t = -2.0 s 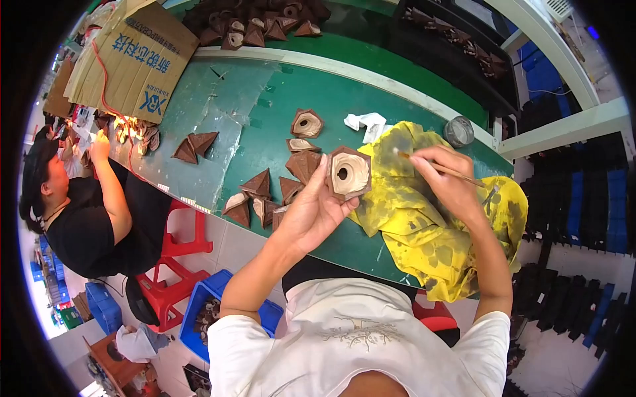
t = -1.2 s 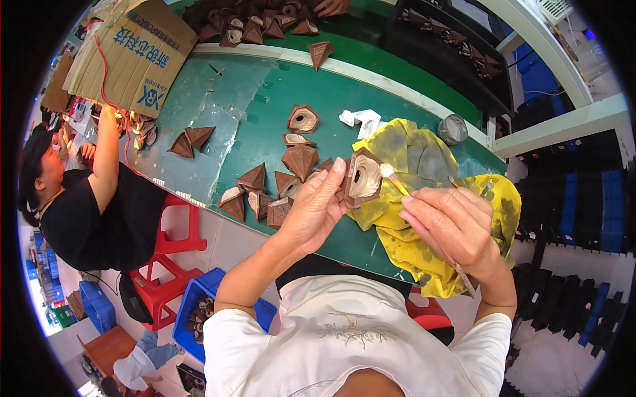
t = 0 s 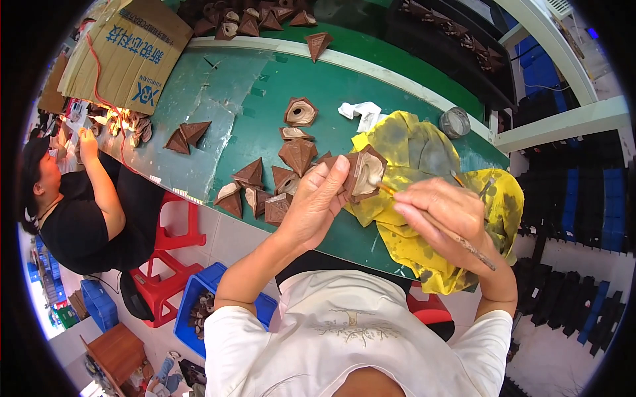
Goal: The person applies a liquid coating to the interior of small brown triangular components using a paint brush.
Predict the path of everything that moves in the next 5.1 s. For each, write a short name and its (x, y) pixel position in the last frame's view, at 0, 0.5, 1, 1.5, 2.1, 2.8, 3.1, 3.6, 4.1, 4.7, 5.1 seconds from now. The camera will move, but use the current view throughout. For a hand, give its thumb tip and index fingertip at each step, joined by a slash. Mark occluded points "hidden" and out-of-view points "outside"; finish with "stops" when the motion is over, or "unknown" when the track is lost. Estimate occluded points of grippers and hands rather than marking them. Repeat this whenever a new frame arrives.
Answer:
yellow-necked brush with white tip: (433, 223) (438, 229) (444, 211) (439, 216) (438, 216) (442, 231) (435, 234) (442, 238) (448, 212) (448, 239) (489, 215)
brown pyramid-shaped piece with cream interior: (365, 174) (368, 175) (375, 178) (379, 176) (381, 181) (380, 177) (388, 178) (387, 182) (386, 184) (389, 175) (349, 102)
left hand: (337, 155)/(366, 157) (341, 157)/(369, 157) (342, 157)/(371, 160) (346, 162)/(374, 153) (345, 163)/(377, 159) (341, 157)/(373, 151) (346, 157)/(375, 152) (344, 163)/(374, 156) (348, 165)/(380, 160) (346, 156)/(374, 151) (323, 85)/(347, 88)
right hand: (400, 208)/(405, 199) (406, 218)/(408, 206) (412, 198)/(417, 188) (409, 199)/(412, 187) (405, 209)/(409, 196) (409, 223)/(411, 212) (400, 223)/(403, 213) (408, 231)/(411, 218) (417, 197)/(420, 184) (416, 228)/(420, 216) (467, 203)/(471, 197)

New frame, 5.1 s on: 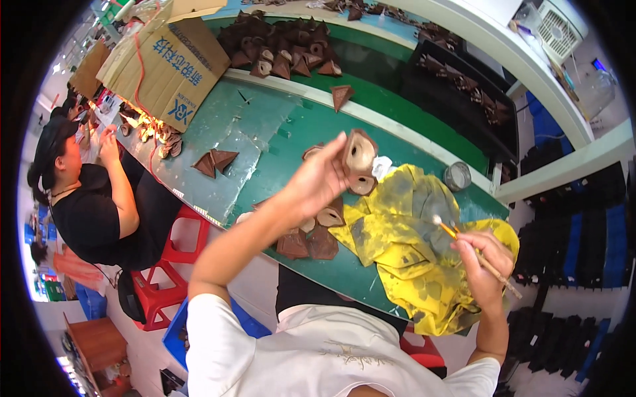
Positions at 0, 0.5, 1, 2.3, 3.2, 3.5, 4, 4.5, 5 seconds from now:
yellow-necked brush with white tip: (477, 255) (479, 259) (470, 267) (449, 260) (448, 273) (440, 274) (444, 269) (452, 262) (436, 260)
brown pyramid-shaped piece with cream interior: (360, 154) (327, 83) stops
brown pyramid-shaped piece with cream interior: (362, 183) (362, 183) (364, 172) (387, 202) (389, 206) (389, 207) (392, 208) (394, 210) (398, 212)
left hand: (340, 135)/(360, 138) (360, 134)/(357, 129) (364, 165)/(361, 154) (359, 186)/(385, 184) (360, 187)/(385, 185) (360, 189)/(383, 186) (368, 191)/(390, 186) (367, 189)/(393, 190) (367, 192)/(393, 192)
right hand: (458, 245)/(461, 239) (462, 250)/(465, 245) (454, 253)/(454, 250) (430, 237)/(438, 226) (427, 248)/(432, 239) (415, 250)/(419, 240) (422, 243)/(427, 236) (428, 236)/(433, 228) (413, 236)/(418, 226)

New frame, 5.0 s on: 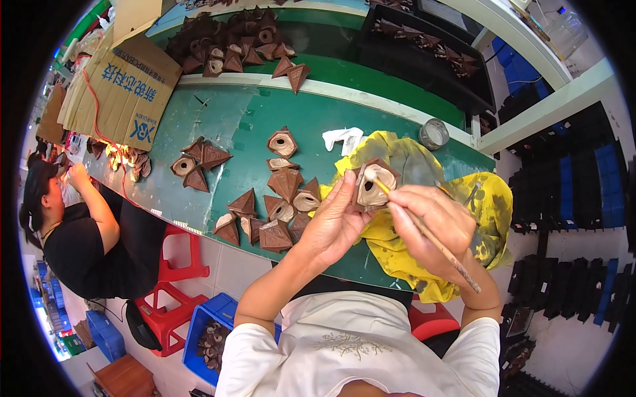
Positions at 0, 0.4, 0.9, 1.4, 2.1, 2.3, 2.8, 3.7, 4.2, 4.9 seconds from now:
yellow-necked brush with white tip: (424, 230) (415, 243) (454, 227) (462, 222) (430, 211) (410, 207) (409, 213) (409, 212) (410, 212) (395, 230)
brown pyramid-shaped piece with cream interior: (375, 185) (375, 183) (356, 147) (307, 28) hidden hidden hidden hidden hidden hidden
brown pyramid-shaped piece with cream interior: (282, 143) (282, 143) (282, 143) (282, 143) (319, 132) (329, 145) (341, 159) (344, 164) (345, 165) (350, 166)
left hand: (339, 170)/(368, 164) (339, 168)/(367, 164) (329, 129)/(356, 129) (304, 87)/(286, 94) (293, 120)/(327, 112) (301, 133)/(340, 125) (311, 149)/(351, 141) (318, 152)/(352, 144) (319, 151)/(351, 147) (325, 151)/(360, 148)
right hand: (395, 208)/(398, 196) (388, 220)/(390, 209) (430, 207)/(433, 197) (443, 209)/(443, 202) (398, 193)/(399, 182) (379, 180)/(380, 166) (374, 185)/(376, 174) unknown

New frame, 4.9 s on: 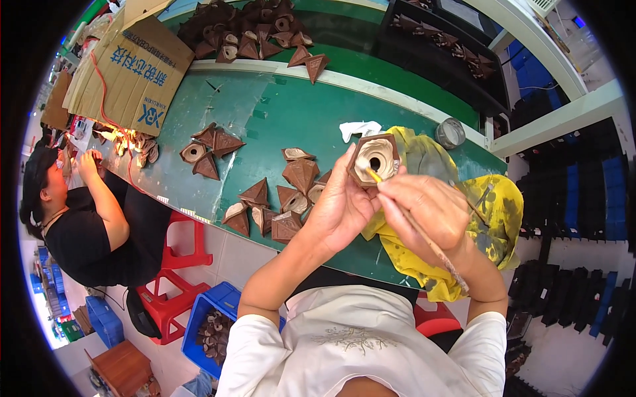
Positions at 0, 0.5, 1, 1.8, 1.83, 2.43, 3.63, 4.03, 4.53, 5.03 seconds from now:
yellow-necked brush with white tip: (417, 228) (427, 237) (444, 225) (444, 202) (442, 202) (450, 197) (445, 208) (448, 209) (421, 221) (402, 217)
brown pyramid-shaped piece with cream interior: (374, 161) (376, 165) (375, 164) (381, 145) (381, 146) (370, 141) (330, 27) stops
brown pyramid-shaped piece with cream interior: (297, 155) (297, 155) (297, 155) (297, 155) (297, 155) (297, 155) (289, 134) (323, 149) (348, 163) (353, 161)
left hand: (348, 144)/(382, 143) (349, 146)/(382, 145) (351, 145)/(383, 146) (356, 126)/(384, 134) (358, 127)/(385, 135) (347, 123)/(374, 128) (287, 125)/(287, 131) (305, 127)/(335, 120) (320, 146)/(342, 133) (322, 147)/(347, 134)
right hand: (386, 199)/(393, 187) (398, 214)/(401, 203) (412, 201)/(415, 188) (417, 178)/(422, 165) (415, 177)/(420, 164) (429, 172)/(432, 161) (422, 187)/(422, 180) (420, 180)/(419, 170) (389, 192)/(388, 181) (372, 189)/(373, 176)

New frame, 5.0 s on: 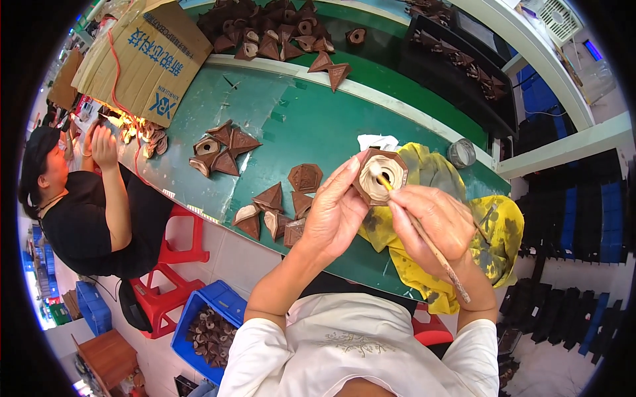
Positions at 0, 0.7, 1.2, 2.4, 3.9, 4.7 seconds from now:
yellow-necked brush with white tip: (423, 234) (432, 230) (448, 233) (424, 249) (444, 239) (438, 229)
brown pyramid-shaped piece with cream interior: (381, 177) (383, 184) (383, 181) (386, 183) (385, 183) (391, 185)
left hand: (347, 159)/(371, 148) (351, 165)/(375, 155) (354, 168)/(371, 154) (355, 162)/(381, 157) (358, 172)/(372, 159) (361, 172)/(381, 160)
right hand: (396, 205)/(401, 194) (406, 204)/(411, 193) (422, 206)/(425, 198) (394, 226)/(397, 216) (417, 214)/(420, 208) (413, 200)/(418, 192)

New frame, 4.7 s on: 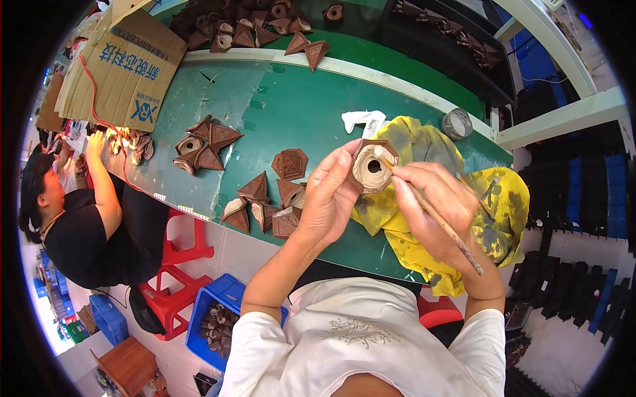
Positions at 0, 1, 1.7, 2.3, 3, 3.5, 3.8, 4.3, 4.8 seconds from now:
yellow-necked brush with white tip: (430, 211) (455, 200) (435, 202) (389, 216) (399, 210) (421, 217) (419, 226) (410, 221) (420, 228)
brown pyramid-shaped piece with cream interior: (374, 166) (276, 89) stops
brown pyramid-shaped piece with cream interior: (225, 136) (225, 136) (291, 135) (324, 155) (336, 163) (338, 158) (339, 159) (344, 161) (351, 160)
left hand: (340, 153)/(363, 138) (252, 115)/(248, 91) (263, 121)/(306, 107) (290, 139)/(335, 125) (303, 141)/(344, 132) (307, 139)/(349, 135) (307, 141)/(350, 137) (314, 144)/(355, 137) (317, 140)/(361, 137)
right hand: (400, 180)/(404, 170) (431, 184)/(430, 177) (395, 182)/(397, 167) (352, 183)/(349, 171) (359, 183)/(360, 171) (385, 192)/(387, 181) (381, 204)/(380, 193) (367, 200)/(366, 188) (377, 210)/(379, 199)

